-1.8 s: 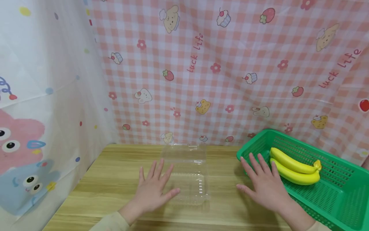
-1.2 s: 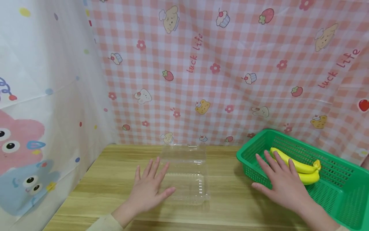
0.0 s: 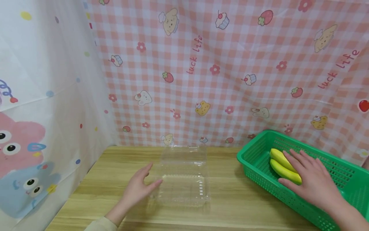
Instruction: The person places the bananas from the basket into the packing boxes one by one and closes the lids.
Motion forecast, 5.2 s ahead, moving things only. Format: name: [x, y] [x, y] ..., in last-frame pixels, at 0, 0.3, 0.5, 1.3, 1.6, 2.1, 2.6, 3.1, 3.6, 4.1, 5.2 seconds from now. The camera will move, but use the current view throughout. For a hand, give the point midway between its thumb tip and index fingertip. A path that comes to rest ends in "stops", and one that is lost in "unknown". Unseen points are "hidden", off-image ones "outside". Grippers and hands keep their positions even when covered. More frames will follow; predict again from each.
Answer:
right hand: [275, 163] [277, 161] [278, 159] [280, 151] [279, 150] [276, 152] [277, 152] [274, 155] [271, 159] [271, 159] [276, 159]

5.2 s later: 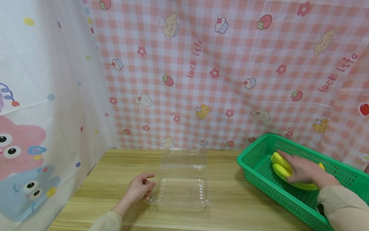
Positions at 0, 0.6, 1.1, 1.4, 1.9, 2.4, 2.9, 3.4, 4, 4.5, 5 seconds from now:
bunch of yellow bananas: [294, 171] [295, 161] [288, 153] [280, 150] [260, 146] [239, 147] [218, 153] [200, 160] [183, 169] [177, 177] [178, 183]
right hand: [276, 162] [282, 151] [277, 144] [271, 143] [252, 141] [233, 143] [213, 148] [196, 155] [178, 165] [172, 173] [170, 176]

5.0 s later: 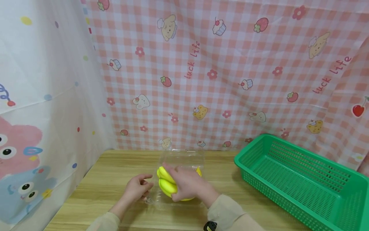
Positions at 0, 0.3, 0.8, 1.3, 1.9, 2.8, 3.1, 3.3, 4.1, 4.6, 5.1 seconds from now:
bunch of yellow bananas: [175, 184] [175, 186] [175, 188] [175, 189] [175, 191] stops
left hand: [154, 177] [154, 177] [154, 177] [154, 177] [153, 178] [152, 174] [152, 169] [153, 166] [154, 162] [156, 161] [156, 159]
right hand: [168, 177] [167, 179] [166, 182] [165, 181] [169, 179] [191, 166] [198, 162] [202, 161] [205, 159] stops

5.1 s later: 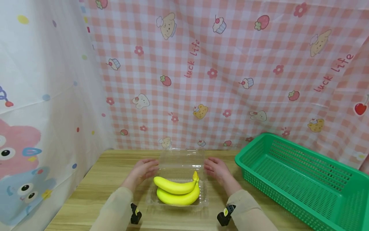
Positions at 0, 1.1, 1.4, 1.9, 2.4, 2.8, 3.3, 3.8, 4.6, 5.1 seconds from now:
clear plastic clamshell box: [180, 179] [180, 176] [180, 175] [180, 177] [179, 180] [179, 183] [178, 185] stops
left hand: [157, 159] [157, 156] [156, 155] [155, 154] [153, 158] [152, 165] [152, 173] [152, 177] stops
right hand: [205, 157] [205, 153] [204, 152] [205, 152] [206, 158] [206, 165] [206, 173] [207, 177] [207, 179] [206, 180]

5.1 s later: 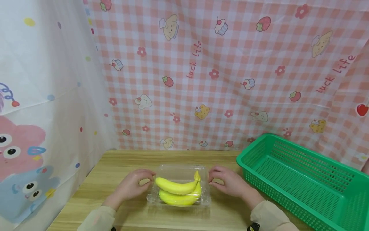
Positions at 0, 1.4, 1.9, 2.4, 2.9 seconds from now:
left hand: [153, 179] [152, 186] [152, 190] [153, 192] [153, 192]
right hand: [207, 180] [207, 185] [206, 191] stops

